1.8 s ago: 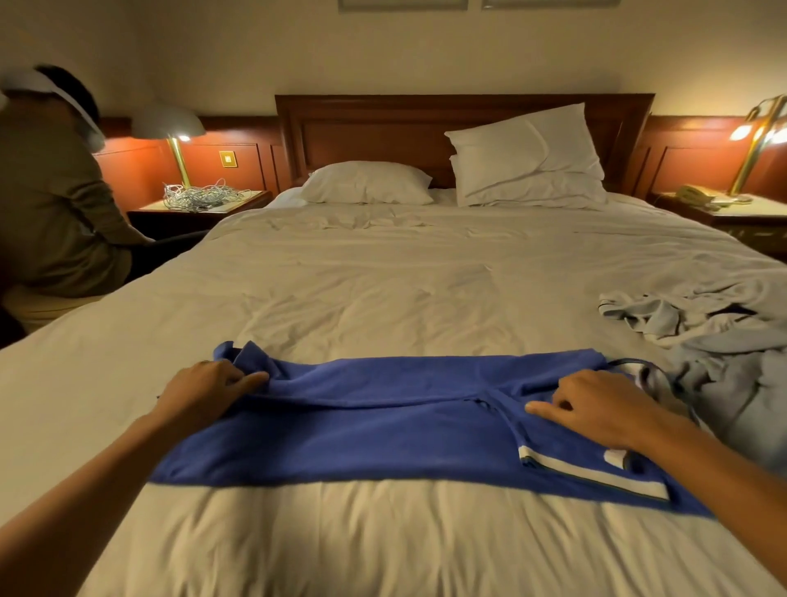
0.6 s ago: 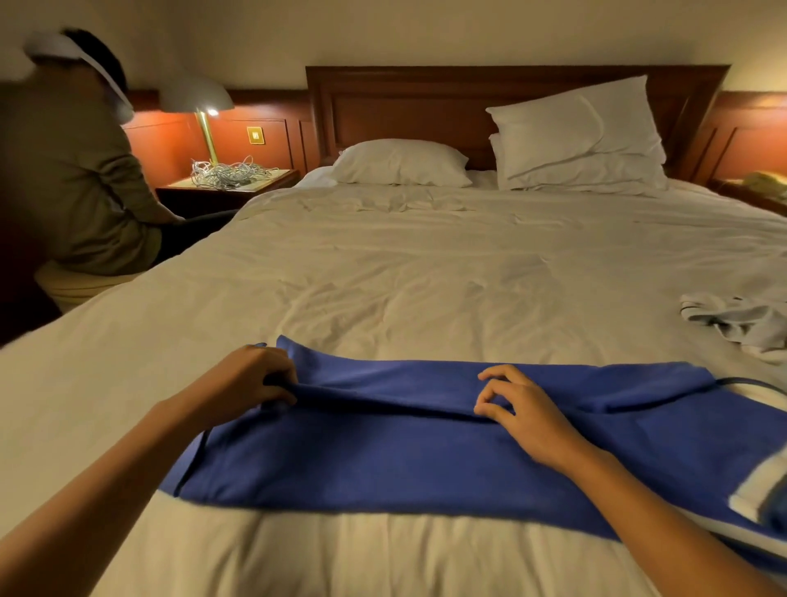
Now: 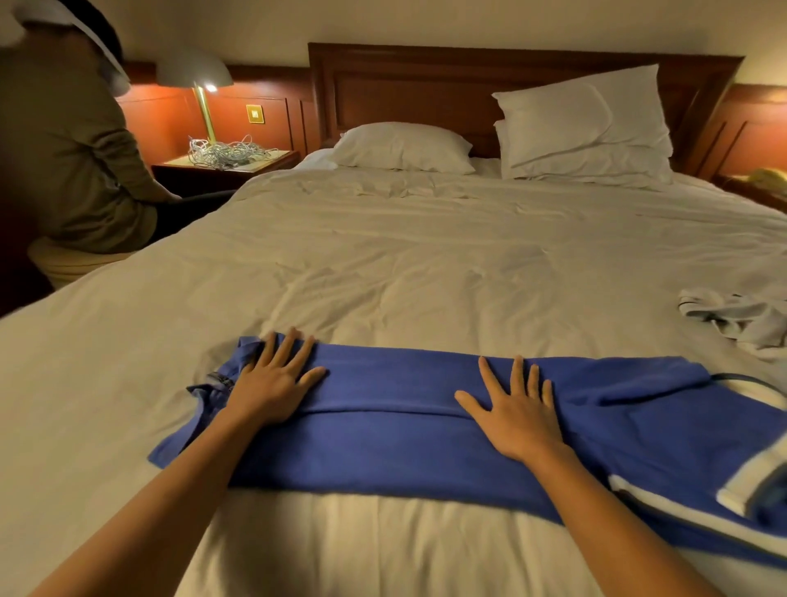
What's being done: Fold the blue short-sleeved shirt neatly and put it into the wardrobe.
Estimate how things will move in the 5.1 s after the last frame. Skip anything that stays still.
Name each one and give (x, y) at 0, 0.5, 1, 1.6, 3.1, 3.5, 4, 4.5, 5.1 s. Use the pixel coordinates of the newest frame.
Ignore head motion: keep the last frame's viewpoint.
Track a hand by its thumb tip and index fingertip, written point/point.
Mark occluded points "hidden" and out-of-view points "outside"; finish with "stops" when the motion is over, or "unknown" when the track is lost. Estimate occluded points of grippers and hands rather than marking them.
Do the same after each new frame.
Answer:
blue polo shirt with white collar: (455, 431) (474, 427) (510, 438) (556, 458) (482, 430) (474, 427) (487, 430) (593, 450) (613, 447)
left hand: (320, 370)/(307, 334) (427, 390)/(408, 361) (751, 520)/(726, 493) (653, 355)/(657, 377) (349, 402)/(340, 363) (283, 394)/(269, 356) (285, 381)/(287, 349) (536, 367)/(532, 331) (465, 422)/(454, 382)
right hand: (462, 393)/(486, 356) (664, 447)/(657, 424) outside/(745, 444) (781, 410)/(775, 395) (593, 419)/(595, 391) (474, 429)/(486, 389) (472, 432)/(486, 391) (640, 367)/(624, 361) (542, 436)/(568, 408)

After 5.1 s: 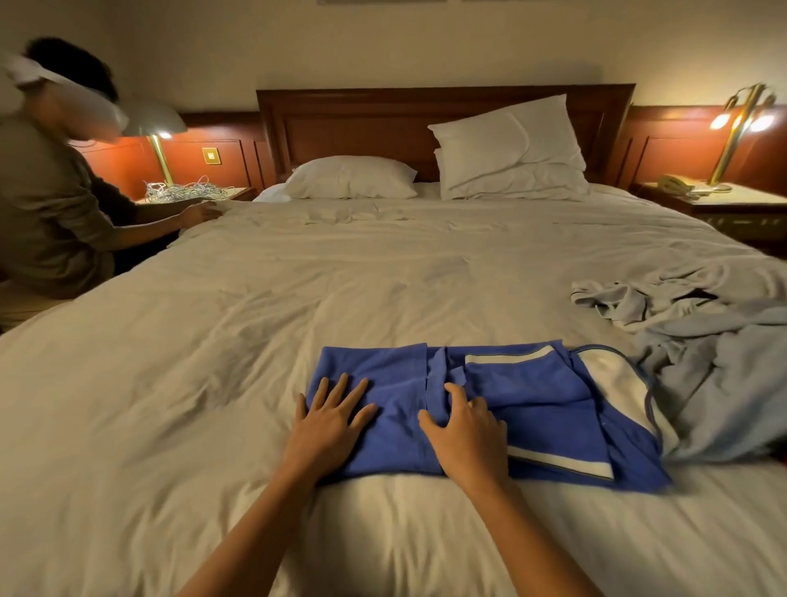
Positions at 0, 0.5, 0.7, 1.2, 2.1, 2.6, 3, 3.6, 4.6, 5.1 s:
blue polo shirt with white collar: (486, 410) (485, 412) (483, 408) (473, 416) (465, 418) (461, 412) (457, 410) (447, 412) (378, 411) (384, 413)
left hand: (369, 405)/(364, 374) (358, 391)/(358, 374) (363, 387)/(359, 367) (349, 351)/(342, 352) (354, 384)/(355, 362) (355, 385)/(356, 370) (318, 352)/(339, 360) (340, 371)/(350, 379) (300, 346)/(307, 359) (368, 368)/(347, 372)
right hand: (424, 406)/(450, 382) (419, 406)/(431, 360) (430, 405)/(432, 370) (405, 352)/(421, 357) (494, 385)/(487, 368) (536, 379)/(580, 352) (553, 365)/(571, 328) (525, 381)/(505, 344) (358, 347)/(363, 349) (419, 370)/(422, 353)

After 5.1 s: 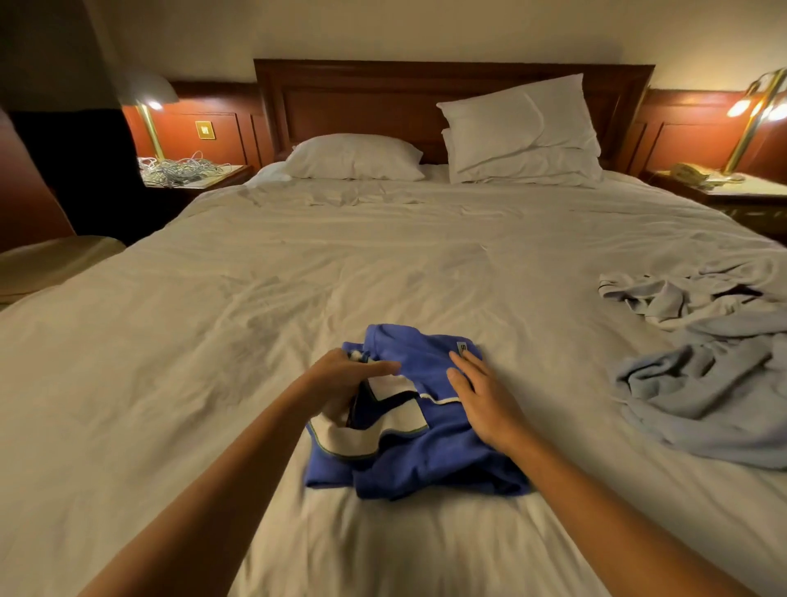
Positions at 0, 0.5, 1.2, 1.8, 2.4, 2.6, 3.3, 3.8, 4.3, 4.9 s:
blue polo shirt with white collar: (412, 416) (412, 413) (390, 424) (422, 396) (429, 412) (433, 404) (425, 423) stops
left hand: (396, 368)/(372, 371) (409, 375)/(393, 358) (352, 416)/(353, 362) (395, 330)/(385, 278) (361, 431)/(348, 409) (333, 413)/(323, 395) (329, 426)/(333, 412) (345, 363)/(325, 359) (340, 362)/(329, 352) (373, 470)/(365, 428)
right hand: (450, 370)/(450, 350) (448, 365)/(444, 348) (395, 373)/(404, 358) (494, 396)/(506, 381) (508, 424)/(527, 416) (530, 399)/(556, 401) (507, 418)/(507, 406) (486, 356)/(494, 359) (502, 359)/(501, 349) (495, 461)/(489, 419)

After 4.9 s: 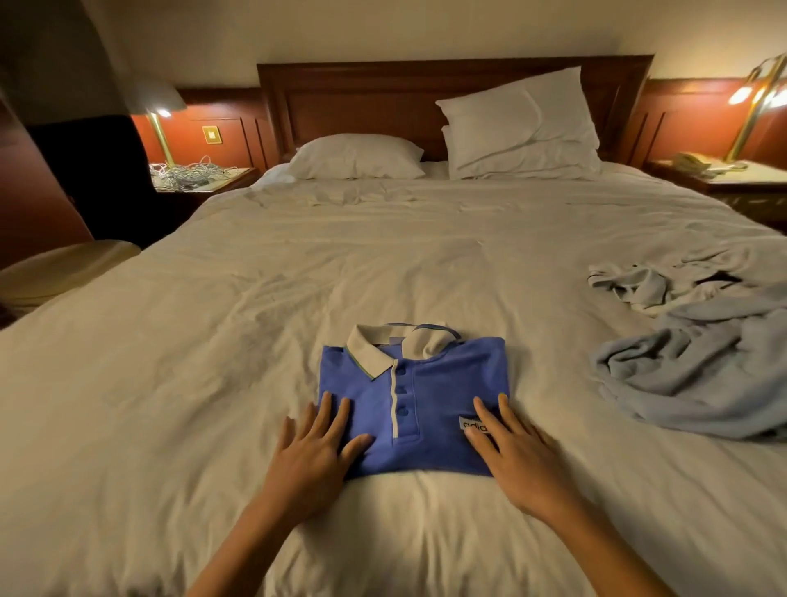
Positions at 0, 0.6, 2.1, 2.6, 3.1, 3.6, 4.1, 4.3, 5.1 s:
blue polo shirt with white collar: (414, 404) (415, 405) (418, 415) (419, 417) (424, 420) (416, 426) (417, 426) (416, 423) (417, 408)
left hand: (368, 442)/(362, 408) (333, 437)/(325, 423) (363, 354)/(349, 330) (362, 354)/(347, 336) (438, 347)/(414, 363) (382, 327)/(376, 321) (369, 321)/(362, 335) (350, 339)/(342, 349) (337, 427)/(312, 416)
right hand: (479, 435)/(475, 398) (502, 421)/(509, 415) (425, 359)/(429, 346) (433, 376)/(425, 348) (444, 341)/(437, 342) (427, 330)/(434, 321) (436, 318)/(454, 336) (453, 328)/(478, 348) (485, 426)/(509, 408)

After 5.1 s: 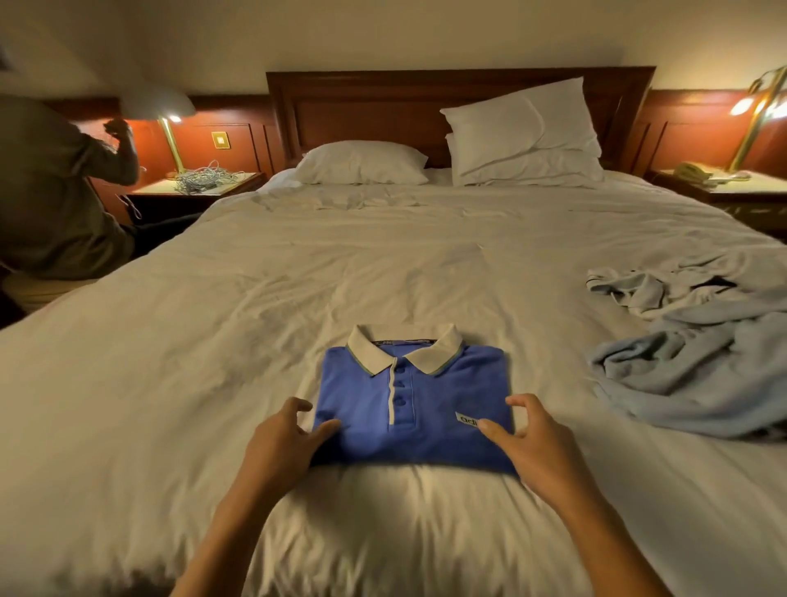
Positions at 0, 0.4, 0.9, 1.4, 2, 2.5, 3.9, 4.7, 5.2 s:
blue polo shirt with white collar: (414, 404) (414, 403) (425, 450) (396, 343) (212, 154) (77, 209) hidden hidden hidden
left hand: (336, 421)/(312, 410) (321, 437)/(303, 422) (373, 355)/(343, 363) (317, 250)/(315, 245) outside unknown
right hand: (480, 422)/(505, 406) (493, 439)/(512, 424) (430, 357)/(450, 358) (405, 238)/(416, 235) outside outside unknown

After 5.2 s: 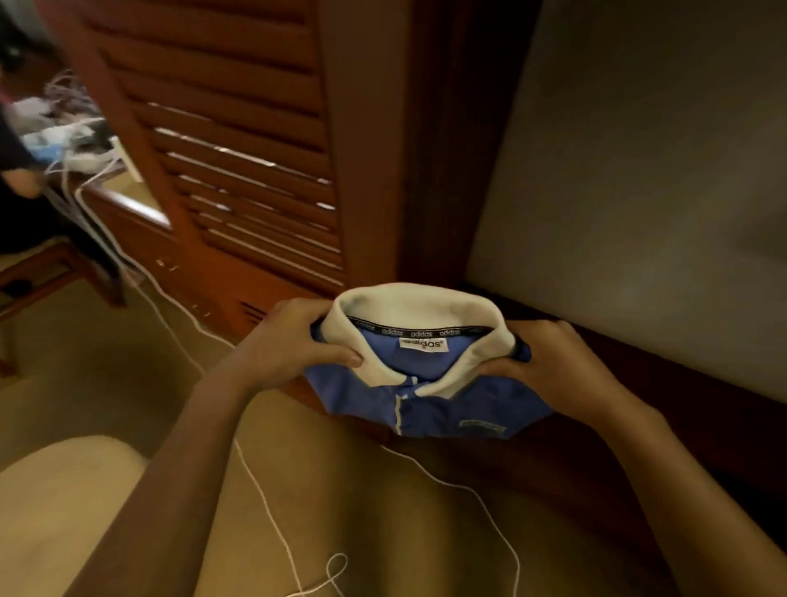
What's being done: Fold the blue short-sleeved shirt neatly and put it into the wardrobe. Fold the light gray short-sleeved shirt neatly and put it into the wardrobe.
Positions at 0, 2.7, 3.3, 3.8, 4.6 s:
blue polo shirt with white collar: (421, 391) (483, 337) (481, 340) (481, 340) hidden
left hand: (363, 362)/(353, 338) (497, 283)/(494, 285) (519, 250)/(506, 248) (446, 328)/(437, 336) outside
right hand: (474, 370)/(489, 354) (535, 286)/(539, 291) (578, 249)/(590, 254) (498, 303)/(519, 306) outside/(302, 576)

